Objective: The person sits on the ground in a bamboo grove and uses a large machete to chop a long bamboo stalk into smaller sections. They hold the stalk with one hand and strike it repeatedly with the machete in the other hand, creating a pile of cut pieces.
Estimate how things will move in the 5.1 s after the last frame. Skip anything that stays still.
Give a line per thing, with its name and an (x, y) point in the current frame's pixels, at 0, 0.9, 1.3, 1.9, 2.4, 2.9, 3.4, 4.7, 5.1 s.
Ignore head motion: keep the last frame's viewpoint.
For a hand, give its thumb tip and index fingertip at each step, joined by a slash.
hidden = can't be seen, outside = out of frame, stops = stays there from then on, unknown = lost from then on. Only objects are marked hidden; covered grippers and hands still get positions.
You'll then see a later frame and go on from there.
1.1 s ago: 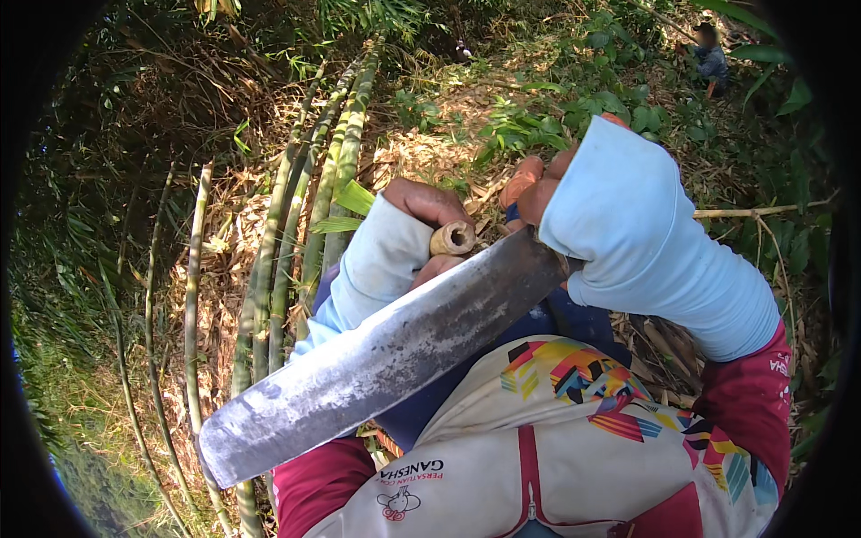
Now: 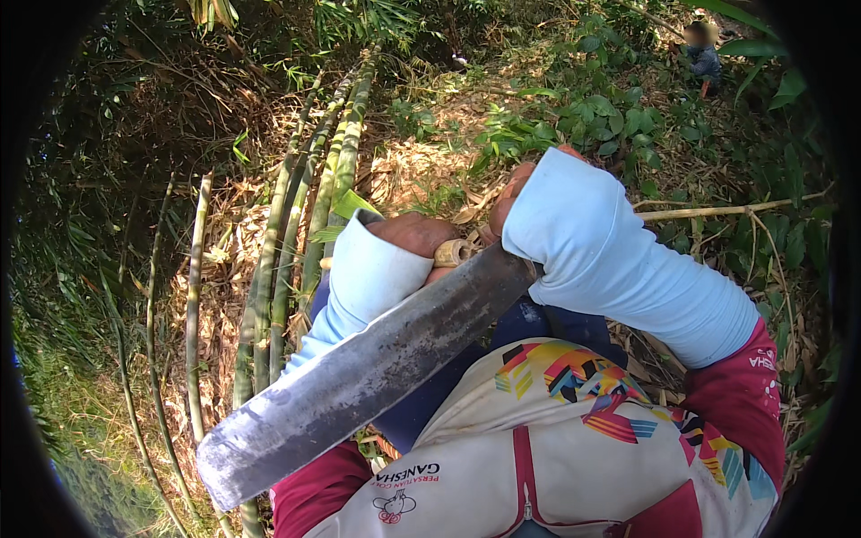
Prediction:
large steel machete: (383, 366) (439, 82) (370, 307) (368, 324) (355, 334) (383, 287) (391, 332) (411, 323) (418, 365)
short hollow bamboo piece: (453, 253) (431, 229) (437, 220) (443, 233) (431, 234) (455, 214) (472, 225) (471, 235) (484, 255)
left hand: (468, 272)/(446, 251) (450, 233)/(444, 218) (450, 230)/(449, 215) (468, 247)/(458, 216) (452, 258)/(438, 243) (476, 236)/(465, 191) (475, 232)/(469, 225) (505, 264)/(492, 249) (505, 285)/(500, 274)
right hand: (533, 257)/(513, 236) (552, 191)/(562, 166) (550, 256)/(543, 226) (537, 244)/(522, 229) (522, 241)/(499, 221) (537, 242)/(533, 215) (540, 246)/(539, 231) (562, 240)/(556, 218) (559, 246)/(547, 241)

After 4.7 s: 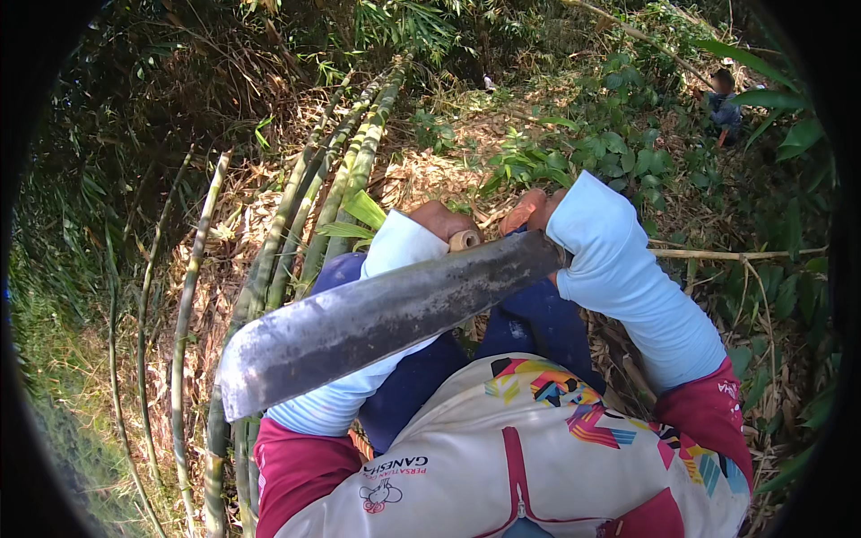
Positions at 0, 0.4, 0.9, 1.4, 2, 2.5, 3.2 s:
large steel machete: (400, 315) (400, 354) (425, 325) (409, 349) (395, 363) (378, 379) (388, 369)
short hollow bamboo piece: (464, 241) (474, 262) (468, 258) (474, 271) (464, 278) (455, 285) (461, 292)
left hand: (490, 270)/(481, 256) (489, 291)/(487, 282) (479, 305)/(471, 292) (490, 295)/(480, 271) (462, 309)/(466, 289) (465, 306)/(462, 279) (469, 314)/(476, 293)
right hand: (548, 259)/(544, 238) (544, 263)/(532, 257) (558, 226)/(556, 214) (556, 276)/(552, 255) (534, 291)/(532, 284) (521, 299)/(511, 281) (530, 298)/(530, 291)

